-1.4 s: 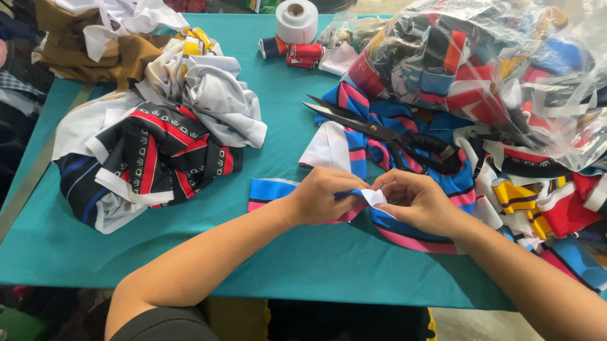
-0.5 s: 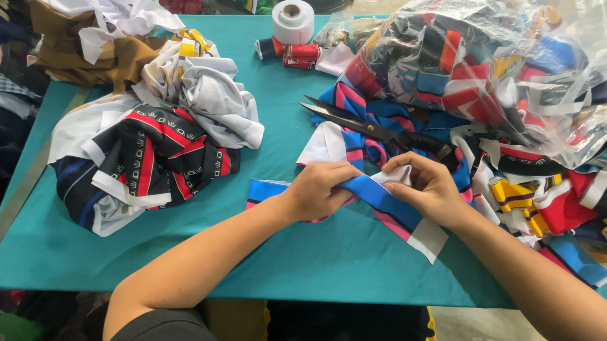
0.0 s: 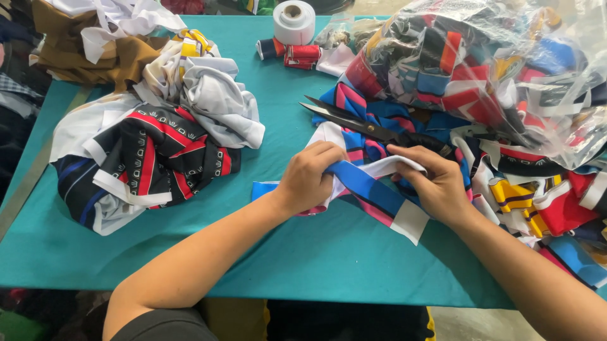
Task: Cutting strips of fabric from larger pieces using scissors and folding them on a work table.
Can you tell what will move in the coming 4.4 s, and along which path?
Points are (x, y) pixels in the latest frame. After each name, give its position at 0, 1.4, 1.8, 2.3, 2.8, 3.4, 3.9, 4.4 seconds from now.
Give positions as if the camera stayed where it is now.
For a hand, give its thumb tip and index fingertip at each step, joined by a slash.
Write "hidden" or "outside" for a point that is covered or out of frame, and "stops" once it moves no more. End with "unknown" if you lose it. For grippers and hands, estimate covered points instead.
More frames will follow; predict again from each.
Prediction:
left hand: (327, 166)/(344, 166) (338, 163)/(346, 158) (351, 189)/(352, 178) (340, 185)/(353, 184) (343, 175)/(357, 171) (352, 185)/(371, 180) (367, 181)/(352, 202) (367, 176)/(344, 199)
right hand: (397, 165)/(388, 147) (420, 160)/(408, 144) (421, 157)/(405, 139) (417, 152)/(429, 118) (399, 167)/(404, 134) (392, 178)/(392, 149) (382, 181)/(377, 171) (380, 186)/(375, 181)

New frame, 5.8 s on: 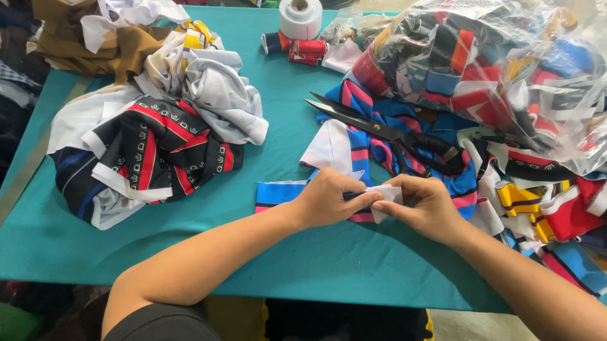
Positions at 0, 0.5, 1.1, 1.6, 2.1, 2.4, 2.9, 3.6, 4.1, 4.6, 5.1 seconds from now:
blue and pink striped fabric strip with white ends: (370, 203) (375, 202) (366, 179) (331, 174) (362, 188) (381, 191) (389, 184) (384, 189) (385, 195) (387, 193) (406, 198)
left hand: (380, 190)/(351, 208) (381, 191)/(359, 205) (345, 195)/(325, 194) (238, 197)/(235, 202) (231, 206)/(220, 204) (249, 198)/(241, 193) (260, 185)/(262, 156) (256, 196)/(256, 186) (266, 186)/(253, 177) (353, 222)/(371, 191) (357, 220)/(364, 199)
right hand: (373, 205)/(375, 195) (390, 190)/(389, 193) (446, 145)/(440, 141) (459, 132)/(464, 128) (505, 163)/(504, 161) (519, 184)/(521, 180) (523, 181)/(524, 169) (510, 182)/(514, 171) (503, 187)/(506, 179) (510, 188)/(511, 181) (540, 185)/(542, 179)

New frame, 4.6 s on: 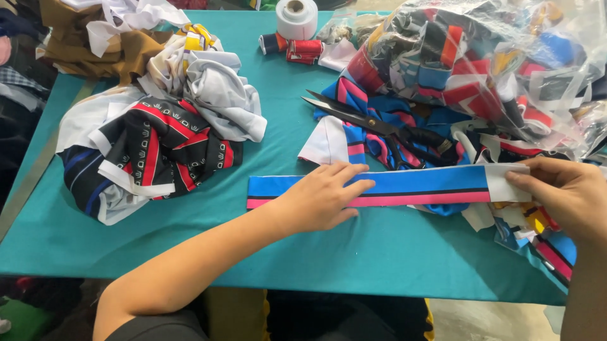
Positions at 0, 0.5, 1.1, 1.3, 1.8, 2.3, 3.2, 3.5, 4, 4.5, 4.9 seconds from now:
blue and pink striped fabric strip with white ends: (387, 187) (406, 191) (407, 194) (397, 194) (340, 194) (325, 199) (338, 196) stops
left hand: (354, 215)/(371, 184) (358, 213)/(364, 191) (334, 166)/(329, 163) (322, 181)/(310, 170) (283, 188)/(275, 180) (279, 184)/(280, 178) (302, 186)/(281, 181) (298, 191)/(281, 185) (301, 194)/(280, 184) (279, 195)/(283, 185) (287, 192)/(282, 183)
right hand: (507, 178)/(508, 172) (537, 175)/(539, 170) (529, 180)/(530, 168) (497, 178)/(494, 173) (358, 177)/(355, 166) (299, 183)/(292, 172) (416, 186)/(402, 167) (407, 184)/(399, 156) (414, 207)/(415, 184) (402, 164)/(376, 165) (382, 172)/(384, 169)

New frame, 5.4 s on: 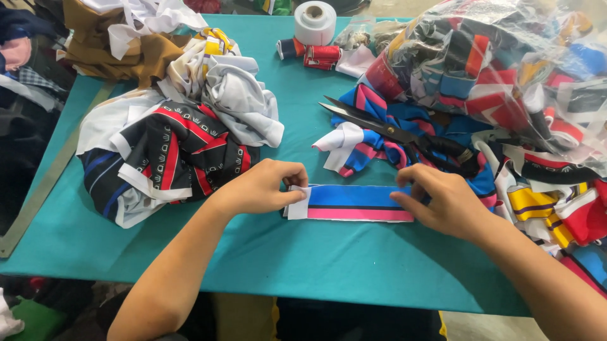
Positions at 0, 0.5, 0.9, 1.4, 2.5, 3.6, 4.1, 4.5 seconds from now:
blue and pink striped fabric strip with white ends: (353, 203) (353, 203) (351, 203) (349, 203) (352, 203) (353, 173) (368, 192) (361, 194)
left hand: (302, 194)/(304, 192) (311, 192)/(315, 190) (301, 195)/(302, 191) (291, 195)/(290, 190) (305, 200)/(301, 184) (304, 171)/(306, 160) (321, 196)/(329, 177) (322, 195)/(326, 187)
right hand: (399, 196)/(401, 187) (386, 203)/(380, 188) (386, 201)/(382, 188) (388, 199)/(383, 188) (401, 200)/(403, 193) (411, 181)/(400, 166) (417, 176)/(410, 161) (398, 179)/(396, 156)

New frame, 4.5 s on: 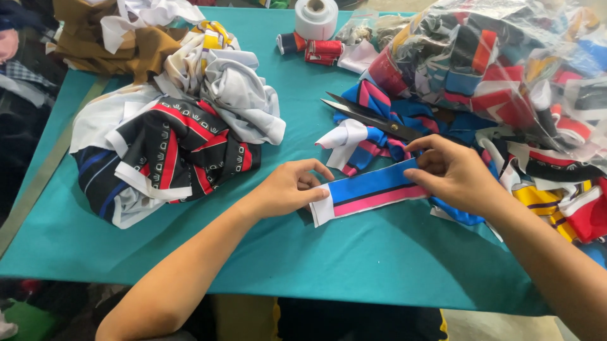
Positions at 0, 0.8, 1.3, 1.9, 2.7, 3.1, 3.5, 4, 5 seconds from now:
blue and pink striped fabric strip with white ends: (368, 191) (328, 204) (331, 202) (357, 202) (367, 185) (367, 184) (368, 184) (366, 186) (365, 195)
left hand: (328, 193)/(331, 184) (318, 184)/(327, 177) (319, 198)/(326, 185) (333, 194)/(357, 185) (343, 180)/(350, 174) (344, 180)/(348, 171) (344, 179)/(346, 171) (344, 181)/(347, 174) (345, 185)/(355, 177)
right hand: (406, 176)/(403, 153) (322, 198)/(318, 180) (340, 197)/(326, 166) (358, 211)/(368, 203) (382, 200)/(380, 184) (384, 199)/(385, 190) (385, 198)/(385, 184) (390, 199)/(389, 193) (376, 215)/(388, 215)

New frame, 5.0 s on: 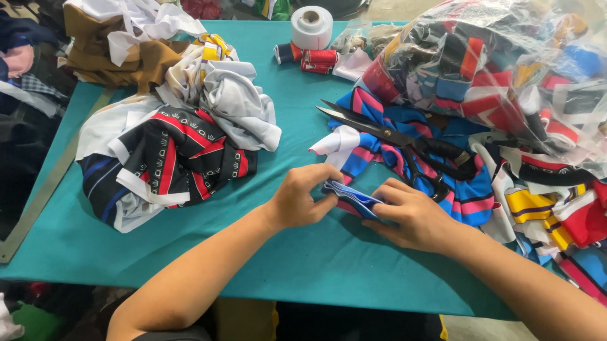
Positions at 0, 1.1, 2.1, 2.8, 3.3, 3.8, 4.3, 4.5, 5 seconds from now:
blue and pink striped fabric strip with white ends: (355, 200) (358, 199) (353, 194) (357, 220) (357, 232) (360, 233) (362, 216) stops
left hand: (336, 190)/(344, 182) (336, 192)/(343, 183) (330, 184)/(338, 177) (348, 203)/(353, 198) (355, 214)/(354, 205) (360, 212)/(360, 203) (361, 201)/(358, 191) (355, 199)/(351, 193) (354, 200)/(352, 196)
right hand: (366, 220)/(378, 220) (380, 207)/(388, 210) (376, 209)/(374, 206) (367, 237)/(362, 228) (358, 237)/(350, 233) (366, 218)/(358, 220) (365, 201)/(359, 207) (367, 202)/(359, 206) (371, 204)/(359, 194)

